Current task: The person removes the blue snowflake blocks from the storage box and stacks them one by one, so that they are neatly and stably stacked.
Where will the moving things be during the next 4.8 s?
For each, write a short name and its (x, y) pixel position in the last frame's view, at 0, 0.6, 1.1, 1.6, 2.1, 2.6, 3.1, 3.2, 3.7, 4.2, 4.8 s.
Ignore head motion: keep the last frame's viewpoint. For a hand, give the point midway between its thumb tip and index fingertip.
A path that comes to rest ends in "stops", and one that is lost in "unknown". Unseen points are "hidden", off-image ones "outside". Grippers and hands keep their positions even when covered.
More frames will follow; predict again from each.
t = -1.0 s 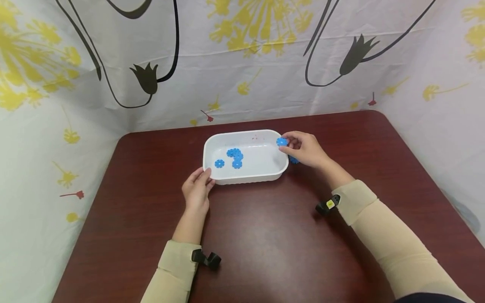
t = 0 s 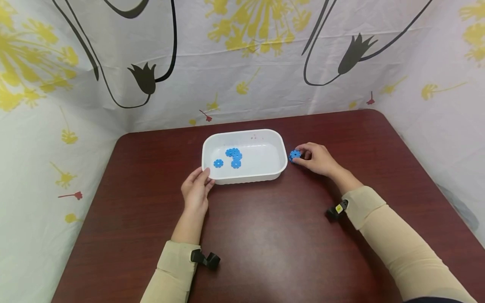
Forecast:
right hand: (299, 155) (298, 158) (297, 148) (279, 134) (260, 138) (247, 147) (240, 159) (241, 161) (241, 167) (243, 165) (244, 162)

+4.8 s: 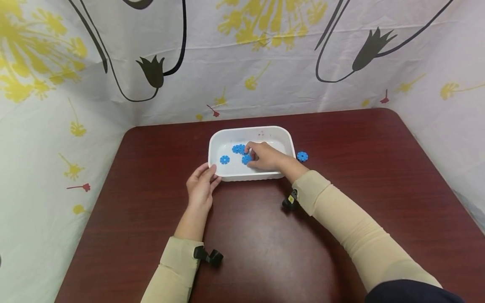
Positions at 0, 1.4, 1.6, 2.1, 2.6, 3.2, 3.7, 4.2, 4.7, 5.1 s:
blue snowflake block: (247, 159) (258, 146) (262, 144) (275, 139) (287, 138) (298, 141) (304, 146) (303, 152) stops
right hand: (251, 160) (262, 148) (266, 147) (278, 142) (291, 140) (301, 143) (308, 147) (307, 154) (308, 156) (308, 152)

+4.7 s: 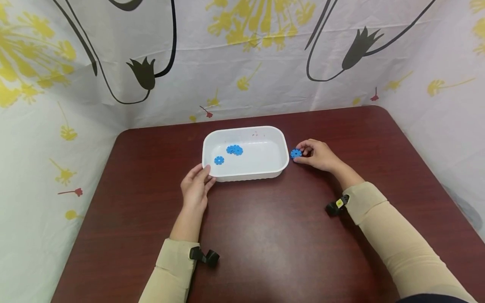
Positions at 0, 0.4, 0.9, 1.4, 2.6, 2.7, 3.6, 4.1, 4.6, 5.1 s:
right hand: (301, 155) (300, 151) (293, 134) (276, 133) (248, 140) (246, 141) (244, 152) (246, 158) stops

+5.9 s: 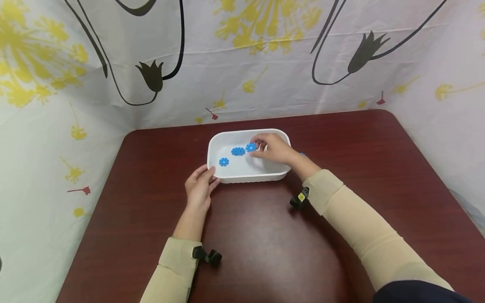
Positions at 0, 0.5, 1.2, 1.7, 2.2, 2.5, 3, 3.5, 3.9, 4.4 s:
blue snowflake block: (252, 147) (258, 145) (271, 140) (278, 140) (287, 139) (291, 140) (297, 142) (301, 148) (302, 153) (301, 155)
right hand: (255, 150) (262, 147) (275, 142) (282, 142) (290, 141) (294, 142) (301, 144) (306, 150) (306, 155) (306, 158)

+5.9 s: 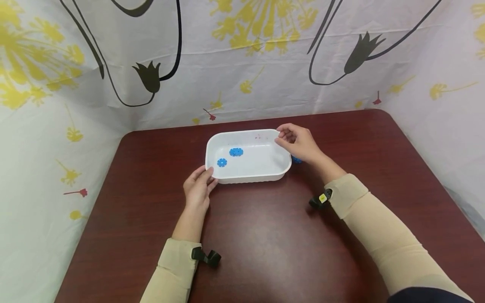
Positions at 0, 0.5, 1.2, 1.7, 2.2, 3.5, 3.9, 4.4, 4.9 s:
blue snowflake block: (239, 152) (239, 152) (239, 152) (239, 152) (239, 152) (246, 161) (250, 158) (248, 156) (252, 150)
right hand: (282, 135) (268, 137) (253, 143) (243, 144) (243, 151) (250, 161) (254, 160) (253, 158) (257, 153)

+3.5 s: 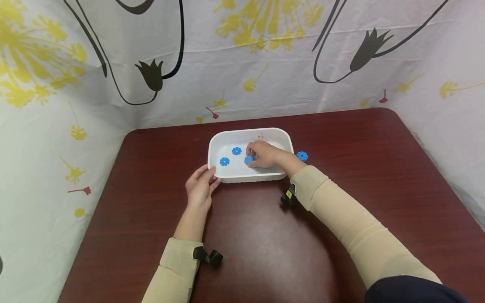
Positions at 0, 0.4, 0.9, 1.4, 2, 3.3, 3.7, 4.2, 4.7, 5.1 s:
blue snowflake block: (249, 160) (253, 158) (251, 156) (255, 150) (267, 145) (295, 142) (301, 145) (303, 151) (303, 155) (303, 156)
right hand: (253, 160) (257, 159) (256, 157) (260, 152) (272, 147) (300, 144) (306, 147) (308, 154) stops

